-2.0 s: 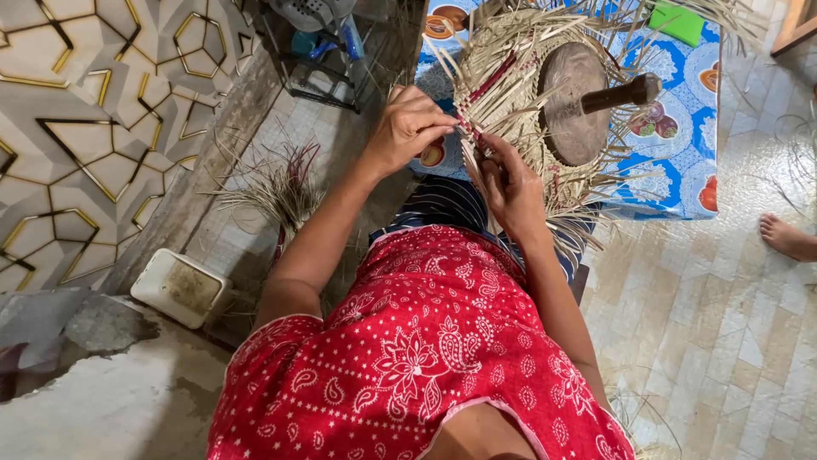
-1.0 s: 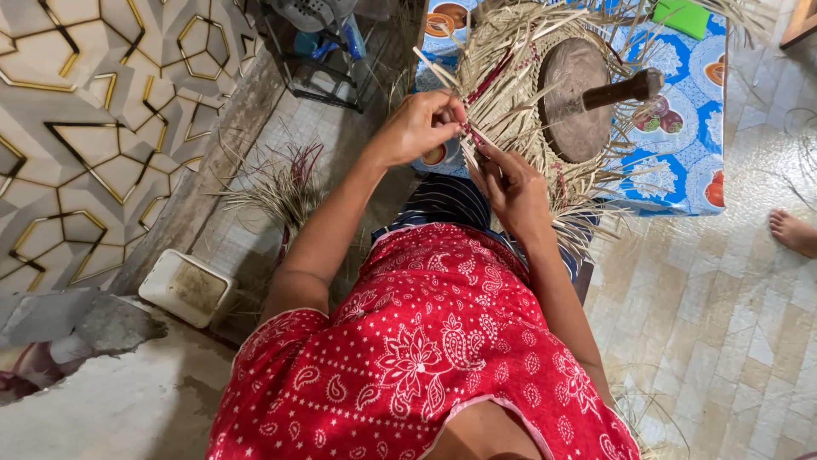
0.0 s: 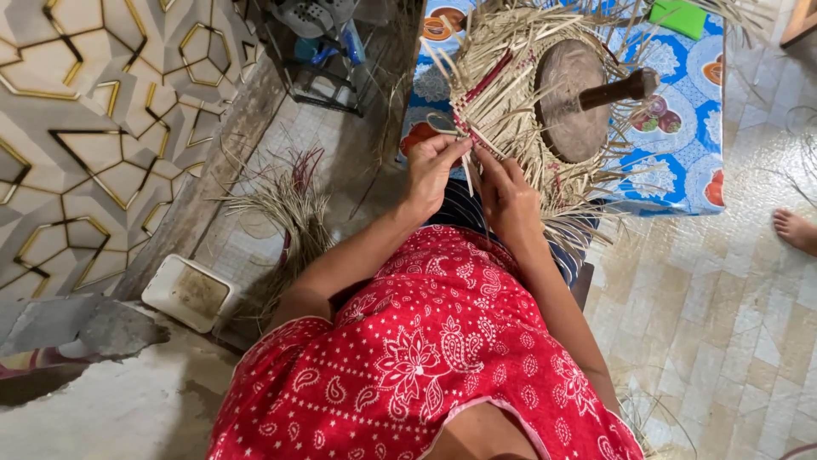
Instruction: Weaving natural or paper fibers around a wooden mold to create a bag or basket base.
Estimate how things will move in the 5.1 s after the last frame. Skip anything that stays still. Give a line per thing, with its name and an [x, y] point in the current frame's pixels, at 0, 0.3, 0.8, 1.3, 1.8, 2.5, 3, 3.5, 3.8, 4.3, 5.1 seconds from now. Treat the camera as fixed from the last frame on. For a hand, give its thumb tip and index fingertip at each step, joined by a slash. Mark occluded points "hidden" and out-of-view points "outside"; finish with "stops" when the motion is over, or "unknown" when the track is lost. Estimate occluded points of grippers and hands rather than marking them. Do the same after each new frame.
left hand: [474, 140]/[473, 144] [472, 140]/[474, 142] [471, 136]/[469, 148] [471, 135]/[469, 146] [468, 128]/[469, 139] [454, 123]/[452, 149] [467, 133]/[457, 158] [455, 114]/[454, 118] [466, 120]/[461, 129] [459, 157]/[453, 136] [454, 158]/[453, 137]
right hand: [483, 173]/[475, 150] [490, 180]/[472, 142] [494, 216]/[485, 163] [524, 248]/[510, 203] [527, 252]/[514, 208] [528, 253]/[516, 209] [553, 232]/[560, 213] [548, 226]/[560, 202] [542, 230]/[552, 207] [545, 232]/[552, 213] [506, 198]/[489, 173]

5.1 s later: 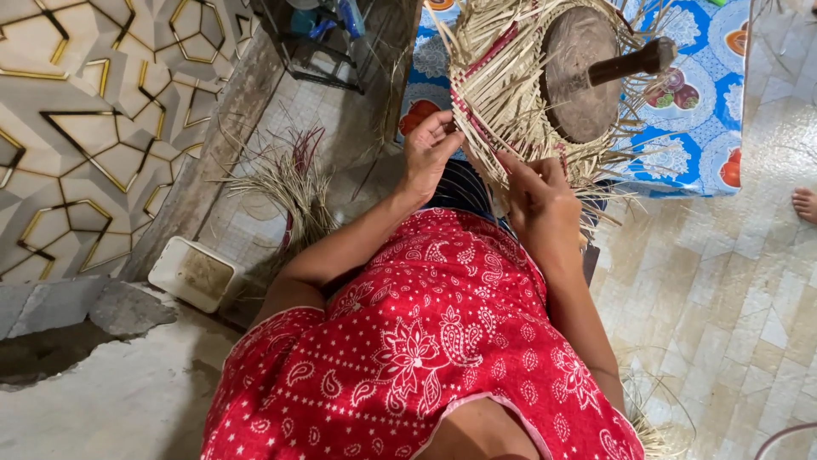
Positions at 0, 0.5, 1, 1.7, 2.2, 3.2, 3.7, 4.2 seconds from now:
left hand: [462, 138]/[461, 116] [470, 131]/[467, 121] [457, 104]/[456, 116] [465, 118]/[460, 127] [469, 122]/[463, 130] [460, 109]/[457, 127] [462, 115]/[459, 126] [462, 119]/[460, 124]
right hand: [517, 182]/[498, 155] [502, 182]/[494, 157] [504, 171]/[488, 151] [500, 168]/[485, 152] [501, 166]/[489, 149] [495, 159]/[480, 142] [492, 160]/[477, 140] [478, 154]/[477, 138]

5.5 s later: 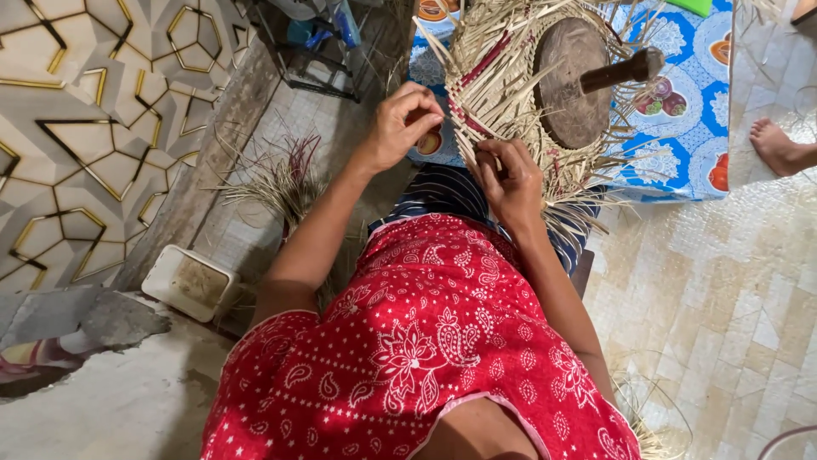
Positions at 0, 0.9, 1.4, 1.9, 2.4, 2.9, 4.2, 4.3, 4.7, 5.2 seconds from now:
left hand: [439, 119]/[438, 118] [458, 125]/[461, 114] [459, 125]/[458, 112] [464, 144]/[443, 137] [474, 136]/[473, 139] [475, 136]/[467, 143] [457, 138]/[465, 129] [454, 141]/[463, 130] [458, 147]/[462, 129] [462, 124]/[460, 135]
right hand: [481, 157]/[481, 145] [480, 155]/[479, 147] [484, 156]/[475, 144] [483, 160]/[475, 143] [486, 171]/[471, 138] [512, 214]/[493, 171] [490, 188]/[496, 163] [478, 180]/[486, 166] [485, 173]/[486, 172] [525, 179]/[514, 158]

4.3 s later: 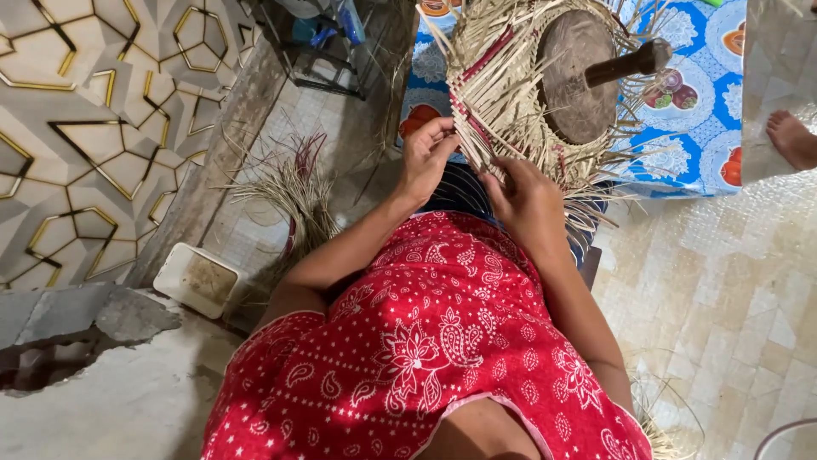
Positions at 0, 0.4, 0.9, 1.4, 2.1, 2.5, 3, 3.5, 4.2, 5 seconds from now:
left hand: [459, 138]/[467, 127] [462, 144]/[467, 125] [465, 120]/[464, 132] [463, 126]/[461, 136] [466, 130]/[459, 136] [463, 126]/[460, 131] [465, 126]/[459, 134] [466, 131]/[463, 136] [468, 129]/[462, 135] [463, 120]/[458, 132]
right hand: [482, 176]/[491, 162] [490, 170]/[491, 168] [530, 175]/[519, 154] [503, 179]/[485, 163] [501, 171]/[483, 159] [500, 166]/[483, 156] [508, 178]/[492, 162] [509, 174]/[488, 160] [505, 165]/[488, 155] [501, 166]/[478, 145]

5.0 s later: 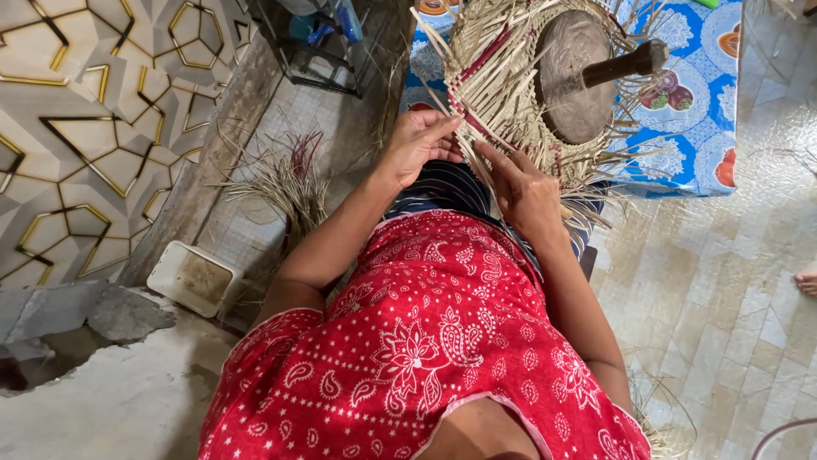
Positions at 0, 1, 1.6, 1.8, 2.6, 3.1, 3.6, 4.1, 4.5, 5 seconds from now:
left hand: [461, 121]/[456, 133] [461, 123]/[455, 135] [460, 120]/[456, 122] [453, 109]/[448, 104] [444, 91]/[450, 72] [466, 124]/[479, 108] [456, 133]/[457, 131] [448, 128]/[450, 126] stops
right hand: [499, 167]/[476, 146] [487, 162]/[472, 147] [482, 151]/[480, 140] [480, 151]/[480, 139] [486, 159]/[488, 143] stops

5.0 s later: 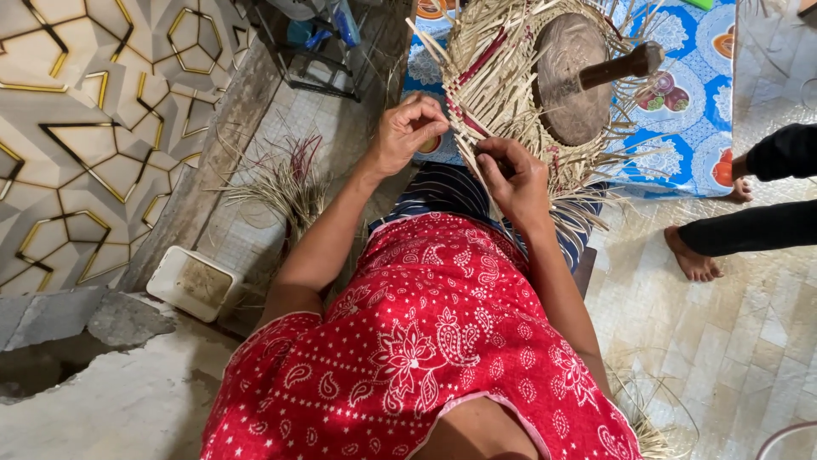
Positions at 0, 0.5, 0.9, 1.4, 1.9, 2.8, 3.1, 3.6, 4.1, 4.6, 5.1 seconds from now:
left hand: [448, 127]/[447, 125] [470, 134]/[446, 135] [456, 134]/[450, 133] [456, 141]/[443, 143] [474, 135]/[472, 139] [467, 136]/[465, 144] [467, 136]/[466, 144] [464, 125]/[460, 145] [456, 123]/[455, 141] [453, 146]/[457, 133] [451, 131]/[457, 139]
right hand: [478, 159]/[479, 147] [480, 159]/[479, 148] [486, 165]/[474, 146] [493, 164]/[473, 141] [495, 176]/[474, 135] [535, 227]/[515, 188] [538, 232]/[521, 195] [539, 232]/[523, 200] [602, 232]/[611, 213] [473, 175]/[484, 163] [531, 149]/[506, 138]

